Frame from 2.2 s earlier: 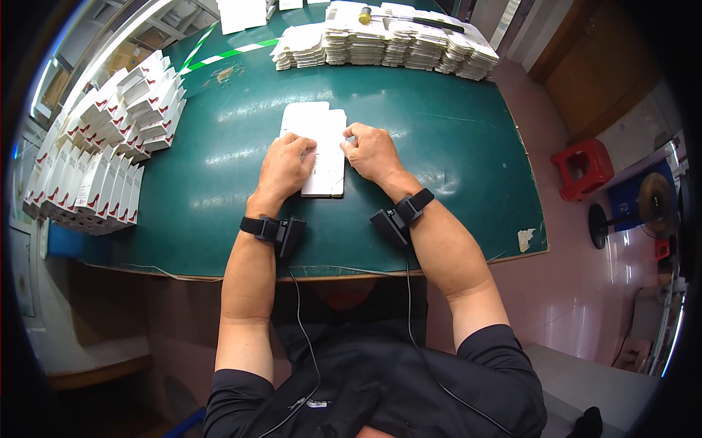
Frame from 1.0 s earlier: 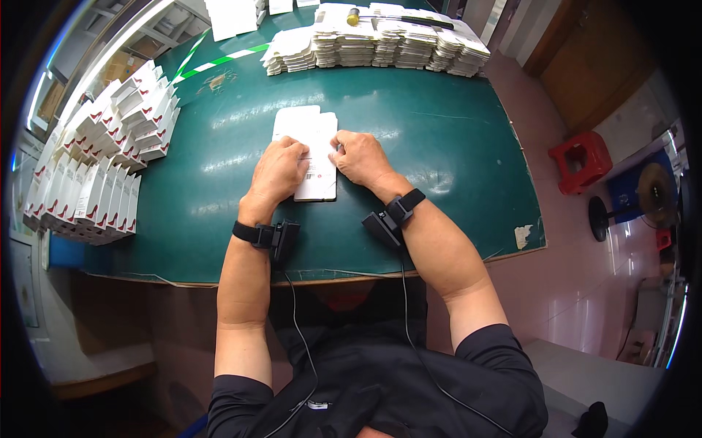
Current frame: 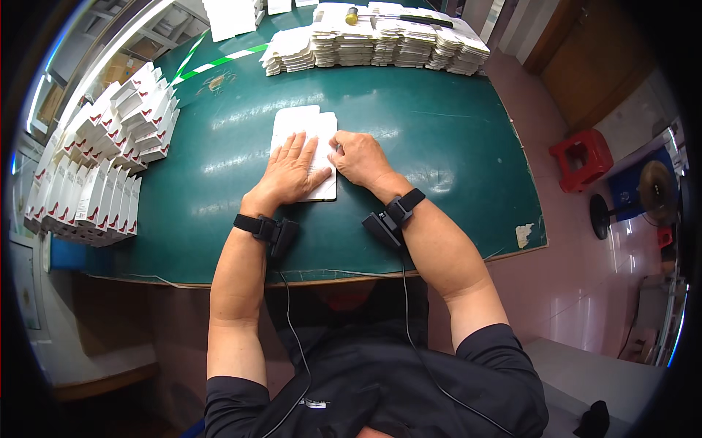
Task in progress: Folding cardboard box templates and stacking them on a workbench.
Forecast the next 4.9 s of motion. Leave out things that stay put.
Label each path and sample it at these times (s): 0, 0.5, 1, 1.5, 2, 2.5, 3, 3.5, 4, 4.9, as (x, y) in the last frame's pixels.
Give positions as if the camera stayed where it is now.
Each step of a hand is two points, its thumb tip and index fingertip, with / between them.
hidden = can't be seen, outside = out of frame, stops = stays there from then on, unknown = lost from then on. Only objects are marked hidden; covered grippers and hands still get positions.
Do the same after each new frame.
right hand: (331, 154)/(334, 146) (331, 152)/(335, 146) (327, 152)/(333, 149) (327, 153)/(334, 147) (327, 154)/(336, 146) (327, 151)/(332, 144) (326, 147)/(332, 144) (330, 144)/(337, 140) (335, 142)/(341, 142) (336, 138)/(344, 136)

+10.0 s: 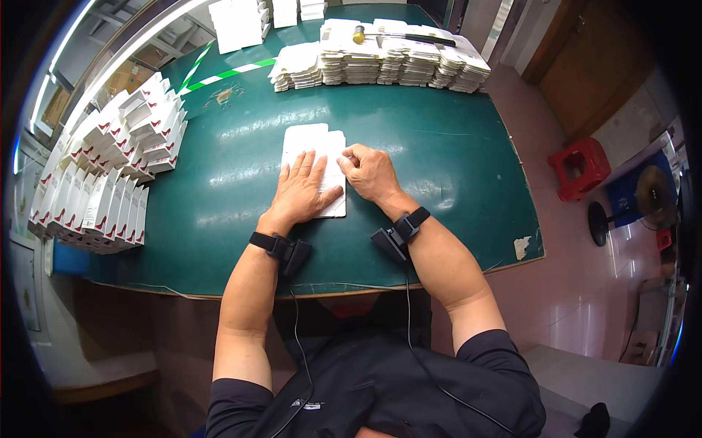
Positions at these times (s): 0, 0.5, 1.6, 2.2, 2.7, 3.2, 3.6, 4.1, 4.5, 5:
flat white cardboard box blanks: (314, 170) (314, 170) (314, 170) (314, 170) (309, 172) (308, 171) (307, 166) (262, 92) (277, 52) (293, 50)
right hand: (340, 159)/(345, 154) (338, 161)/(344, 155) (338, 173)/(336, 162) (336, 174)/(333, 166) (338, 172)/(333, 167) unknown

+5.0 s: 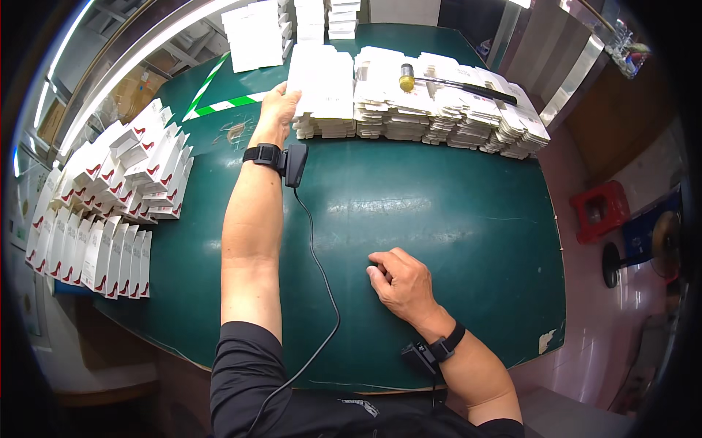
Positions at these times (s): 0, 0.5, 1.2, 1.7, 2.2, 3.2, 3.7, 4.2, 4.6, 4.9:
flat white cardboard box blanks: (321, 83) (327, 91) (331, 100) (332, 100) (328, 96) (331, 104) (331, 104) (331, 106) (330, 105) (322, 98)
left hand: (299, 89)/(296, 83) (305, 97)/(296, 95) (310, 110)/(296, 106) (311, 109)/(299, 108) (313, 103)/(304, 105) (345, 121)/(341, 111) stops

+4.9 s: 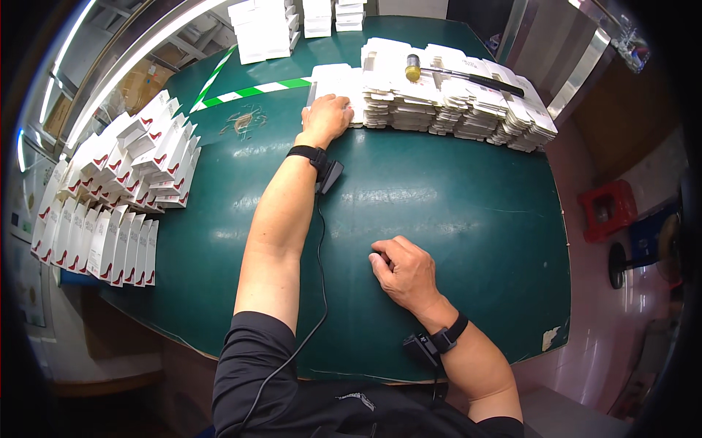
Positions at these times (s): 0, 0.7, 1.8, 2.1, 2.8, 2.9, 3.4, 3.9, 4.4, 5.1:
left hand: (350, 110)/(346, 102) (340, 96)/(334, 87) unknown

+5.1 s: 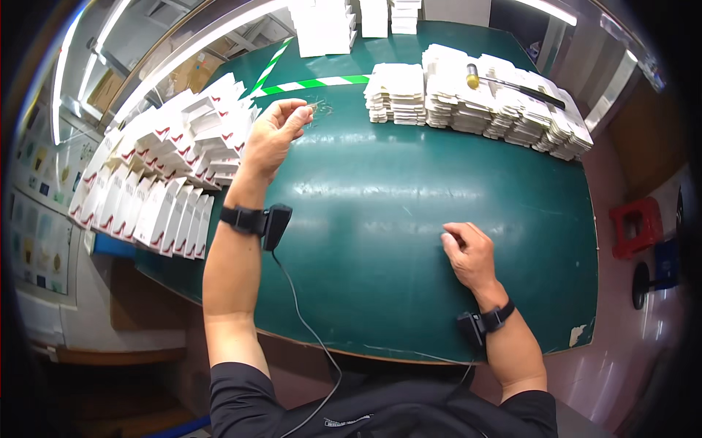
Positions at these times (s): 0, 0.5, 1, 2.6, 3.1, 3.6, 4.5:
stack of folded white boxes: (322, 30) (322, 30) (322, 30) (306, 27) (307, 28) (306, 29) (305, 35)
left hand: (303, 110)/(305, 104) (304, 75)/(298, 79) (299, 72)/(293, 80) (293, 51)/(289, 60) (292, 47)/(293, 57) (293, 47)/(294, 58) (286, 57)/(289, 64)
right hand: (444, 237)/(446, 230) (486, 229)/(501, 210) (480, 231)/(495, 211) (487, 251)/(502, 233) (489, 260)/(504, 241) (490, 261)/(506, 241) (488, 248)/(503, 230)

